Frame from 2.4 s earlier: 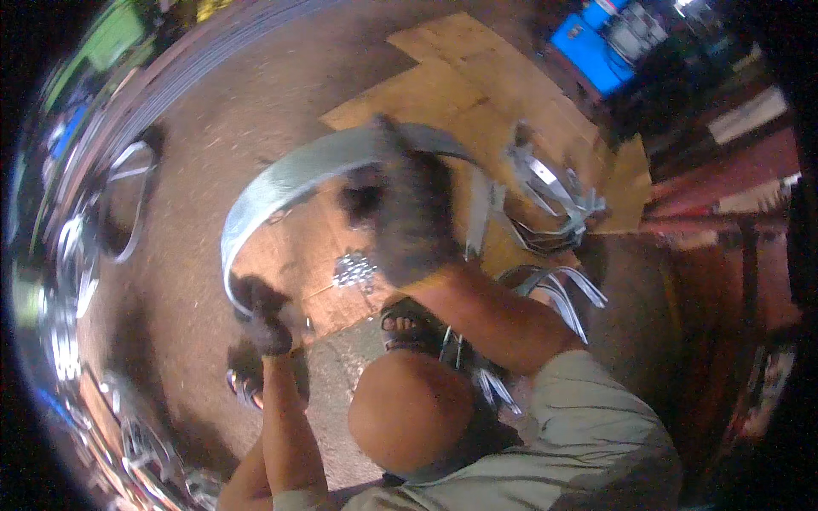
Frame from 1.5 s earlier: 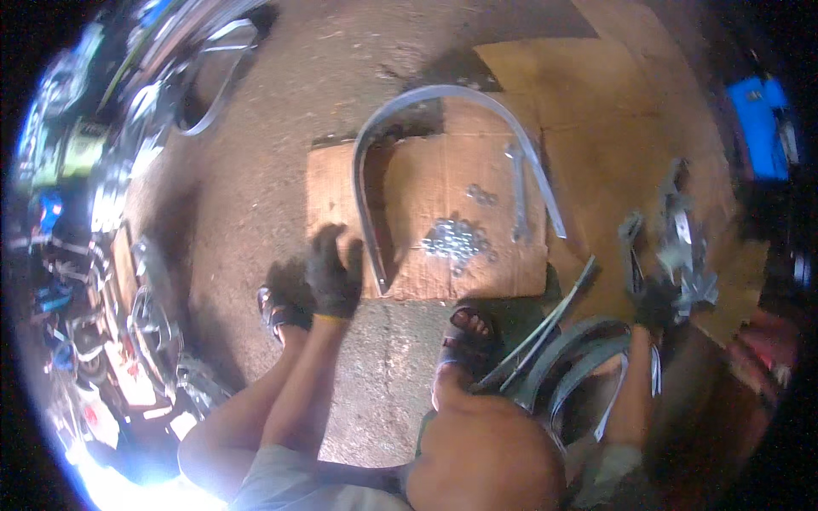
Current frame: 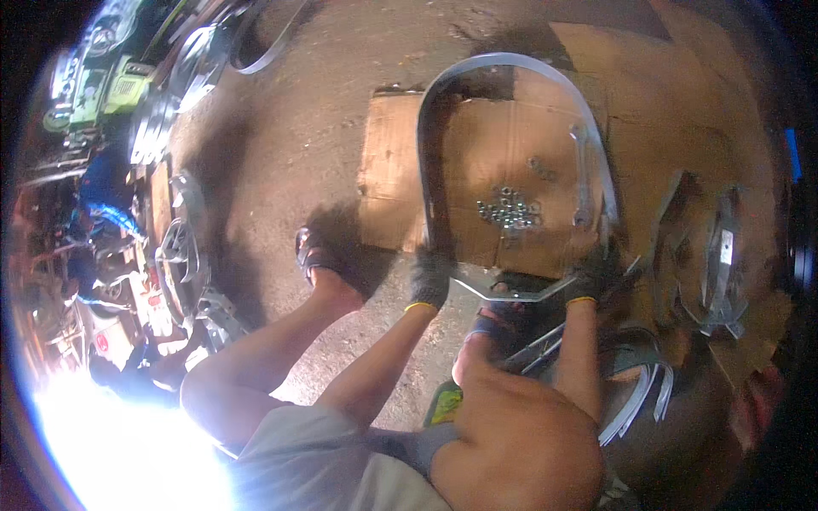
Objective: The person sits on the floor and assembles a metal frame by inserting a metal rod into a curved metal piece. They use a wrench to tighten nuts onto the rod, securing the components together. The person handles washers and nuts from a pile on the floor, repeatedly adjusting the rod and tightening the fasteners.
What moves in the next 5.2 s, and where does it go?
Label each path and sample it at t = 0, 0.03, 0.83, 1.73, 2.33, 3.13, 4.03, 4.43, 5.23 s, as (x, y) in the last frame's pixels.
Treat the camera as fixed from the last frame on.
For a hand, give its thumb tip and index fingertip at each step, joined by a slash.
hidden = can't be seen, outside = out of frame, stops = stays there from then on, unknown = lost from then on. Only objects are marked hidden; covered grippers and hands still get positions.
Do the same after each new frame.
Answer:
U-shaped metal band: (505, 59) (509, 60) (522, 60) (530, 65) (527, 67) (502, 69) (522, 56) (535, 59) (519, 55)
angled metal bracket: (504, 295) (506, 296) (518, 295) (521, 301) (509, 302) (504, 297) (478, 277) (486, 262) (499, 262)
threaded metal rod: (532, 347) (532, 347) (532, 347) (532, 347) (532, 347) (532, 347) (532, 347) (532, 347) (586, 267)
left hand: (442, 254)/(429, 243) (446, 254)/(428, 235) (598, 238)/(608, 213) (605, 246)/(610, 217) (604, 239)/(610, 211) (594, 202)/(577, 171) (387, 192)/(382, 178) (415, 205)/(398, 187) (525, 202)/(530, 196)
right hand: (593, 242)/(592, 230) (595, 244)/(591, 232) (595, 248)/(596, 245) (602, 251)/(603, 250) (583, 241)/(587, 234) (570, 239)/(574, 233) (576, 223)/(569, 232) (610, 281)/(622, 287) (578, 267)/(582, 250)

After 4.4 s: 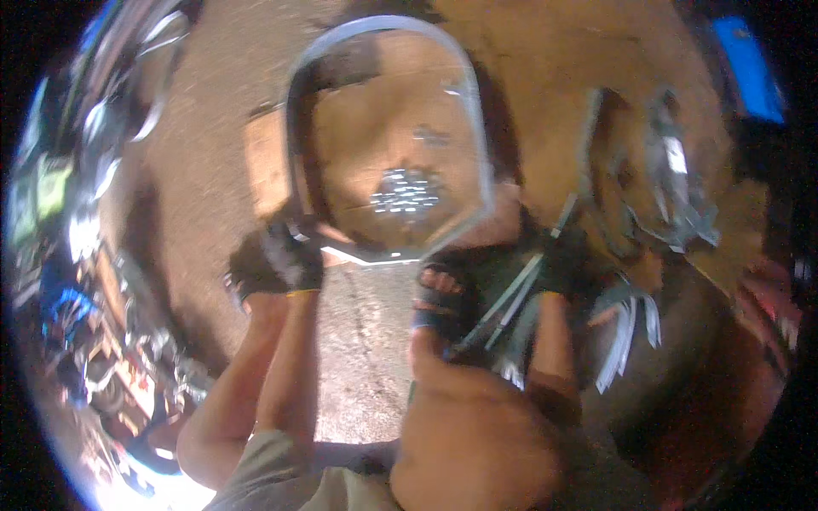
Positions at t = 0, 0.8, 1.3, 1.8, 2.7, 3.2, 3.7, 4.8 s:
U-shaped metal band: (383, 23) (356, 26) (356, 26) (356, 26) (356, 26) (382, 30) (397, 29) (436, 37)
angled metal bracket: (390, 258) (399, 257) (399, 257) (399, 257) (399, 257) (371, 261) (381, 267) (387, 264)
threaded metal rod: (498, 307) (475, 223) (448, 257) (435, 272) (398, 250) (391, 256) (404, 262) (387, 203)
small steel hex nut: hidden hidden (395, 189) (388, 220) (342, 214) (337, 244) (353, 252) (337, 207)
left hand: (306, 220)/(285, 209) (419, 178)/(423, 170) (398, 194)/(393, 195) (387, 227)/(379, 209) (333, 237)/(310, 216) (313, 214)/(298, 202) (310, 220)/(299, 209) (307, 224)/(298, 214)
right hand: (547, 229)/(564, 230) (498, 230)/(497, 210) (440, 246)/(437, 226) (433, 263)/(425, 242) (376, 244)/(376, 233) (379, 260)/(381, 249) (390, 269)/(396, 263) (349, 215)/(357, 216)

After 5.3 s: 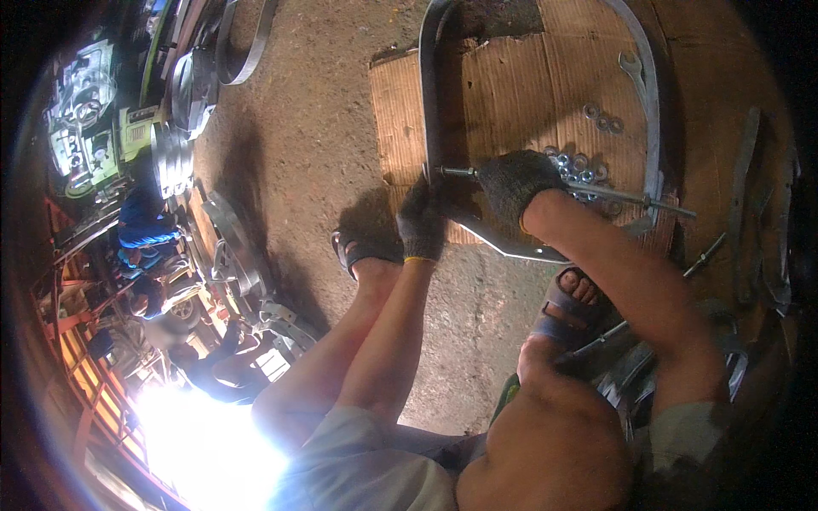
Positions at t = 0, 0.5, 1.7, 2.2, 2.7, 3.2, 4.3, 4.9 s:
U-shaped metal band: (613, 4) (621, 7) outside outside outside outside outside outside
angled metal bracket: (534, 254) (535, 249) (546, 246) (549, 250) (552, 249) (561, 250) (556, 250) (553, 251)
threaded metal rod: (566, 187) (571, 160) (537, 178) (532, 177) (529, 181) (530, 173) stops
small steel hex nut: (470, 171) (481, 158) hidden hidden hidden hidden hidden hidden
left hand: (437, 186)/(427, 172) (445, 174)/(441, 163) (452, 175)/(426, 154) (568, 203)/(569, 173) (574, 190)/(576, 169) (605, 185)/(604, 171) (609, 168)/(607, 153) (611, 182)/(611, 168)
right hand: (494, 191)/(498, 185) (506, 166)/(506, 165) (457, 179)/(464, 163) (688, 263)/(690, 260) (657, 228)/(668, 220) (646, 229)/(656, 223) (637, 205)/(658, 180) (638, 208)/(645, 199)

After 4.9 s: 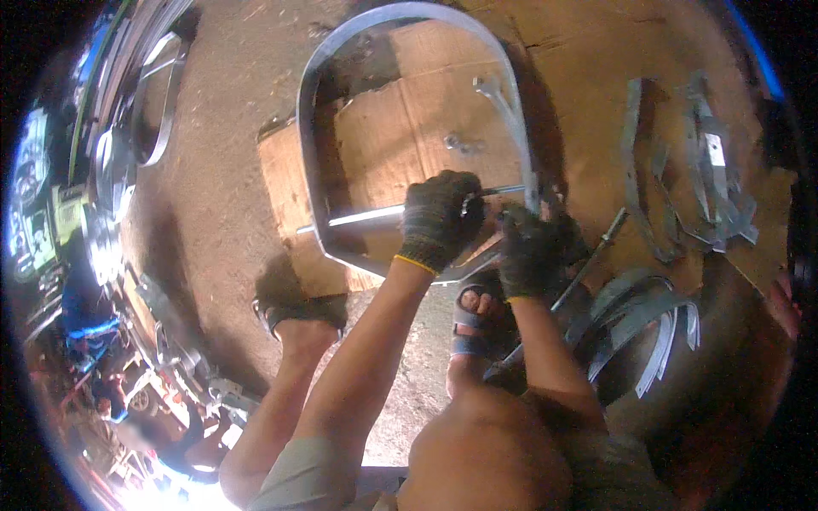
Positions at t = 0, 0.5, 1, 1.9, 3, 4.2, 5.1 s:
U-shaped metal band: (406, 10) (391, 19) (376, 31) (466, 37) (455, 34) (496, 21) (496, 26)
angled metal bracket: (437, 280) (447, 280) (452, 278) (418, 277) (422, 281) (374, 294) (374, 297)
threaded metal rod: (412, 208) (412, 220) (416, 220) (395, 213) stops
left hand: (477, 202)/(475, 190) (477, 222)/(477, 206) (484, 223)/(477, 209) (504, 227)/(487, 207) (556, 206)/(533, 196) (492, 295)/(483, 261) (485, 282)/(480, 271)
right hand: (512, 217)/(518, 206) (522, 218)/(525, 205) (528, 219)/(531, 204) (579, 185)/(578, 176) (518, 124)/(529, 104) (464, 203)/(469, 185) (470, 209)/(477, 196)

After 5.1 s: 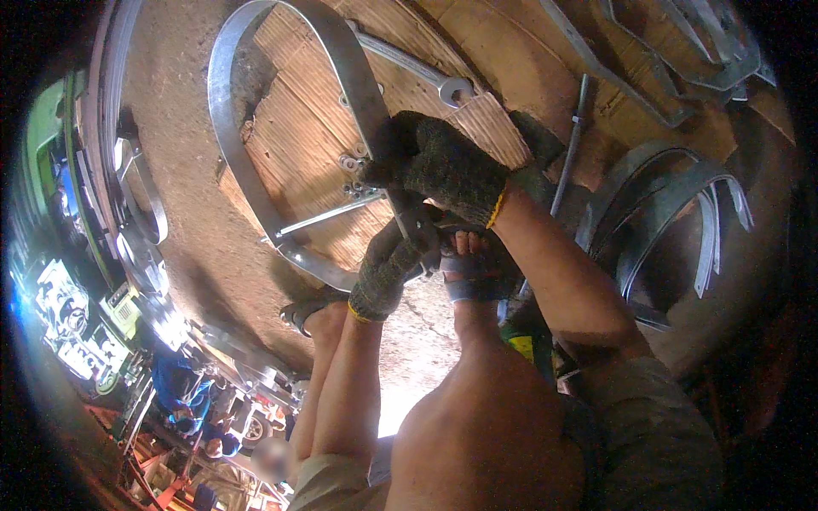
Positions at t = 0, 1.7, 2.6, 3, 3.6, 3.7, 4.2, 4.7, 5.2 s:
U-shaped metal band: (266, 4) (248, 41) (246, 67) (255, 58) (249, 24) (254, 18) outside outside (221, 66)
angled metal bracket: (350, 282) (386, 256) (433, 236) (437, 232) (399, 257) (394, 260) (402, 261) (387, 268) (412, 251)
threaded metal rod: (341, 211) (347, 200) (342, 199) (349, 199) (357, 200) (346, 206) stops
left hand: (418, 244)/(435, 225) (445, 193)/(432, 167) (436, 166)/(425, 160) (431, 171)/(433, 171) (433, 169)/(428, 151) (417, 151)/(413, 134) (433, 89)/(438, 89) (427, 88)/(435, 93) (443, 97)/(444, 95)
right hand: (362, 180)/(380, 155) (461, 171)/(464, 123) (452, 177)/(464, 121) (459, 177)/(461, 121) (445, 190)/(455, 135) (445, 196)/(458, 148) (422, 189)/(426, 159) (417, 190)/(420, 159) (440, 191)/(430, 172)

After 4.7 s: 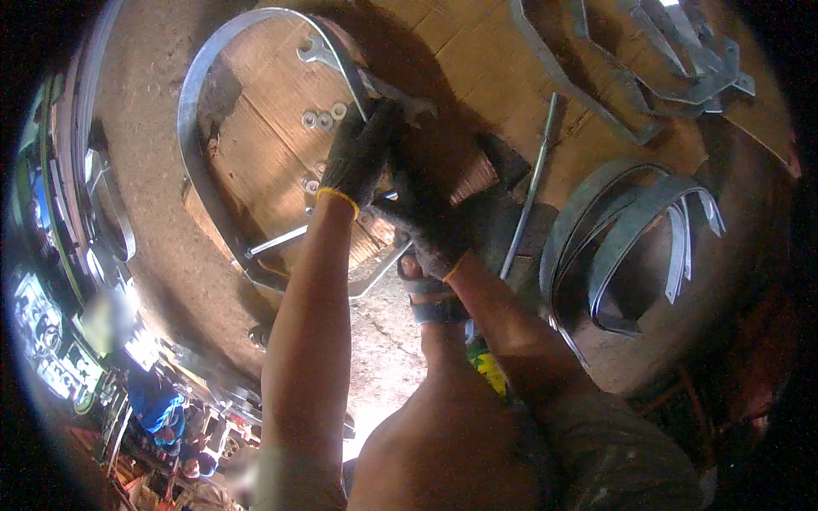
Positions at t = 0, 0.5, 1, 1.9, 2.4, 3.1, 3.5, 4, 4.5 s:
U-shaped metal band: (262, 14) (199, 74) (285, 13) (269, 14) (283, 10) (217, 18) (198, 19) stops
angled metal bracket: (353, 293) (377, 275) (349, 290) (371, 279) (380, 278) (332, 306) (312, 319) (317, 321) (312, 330)
threaded metal rod: (300, 233) (300, 233) (300, 233) (300, 233) (311, 230) (300, 243) (264, 255) stops
left hand: (393, 110)/(401, 114) (409, 118)/(410, 115) (420, 108)/(408, 104) (428, 103)/(422, 107) (377, 203)/(371, 193) (362, 249)/(358, 214) (315, 258)/(315, 237) (316, 266)/(313, 243) (317, 270)/(315, 254)
right hand: (381, 214)/(385, 181) (405, 213)/(395, 194) (425, 177)/(421, 183) (445, 164)/(427, 159) (433, 174)/(418, 191) (357, 233)/(370, 185) (297, 273)/(326, 210) (309, 290)/(342, 196) (316, 308)/(340, 202)

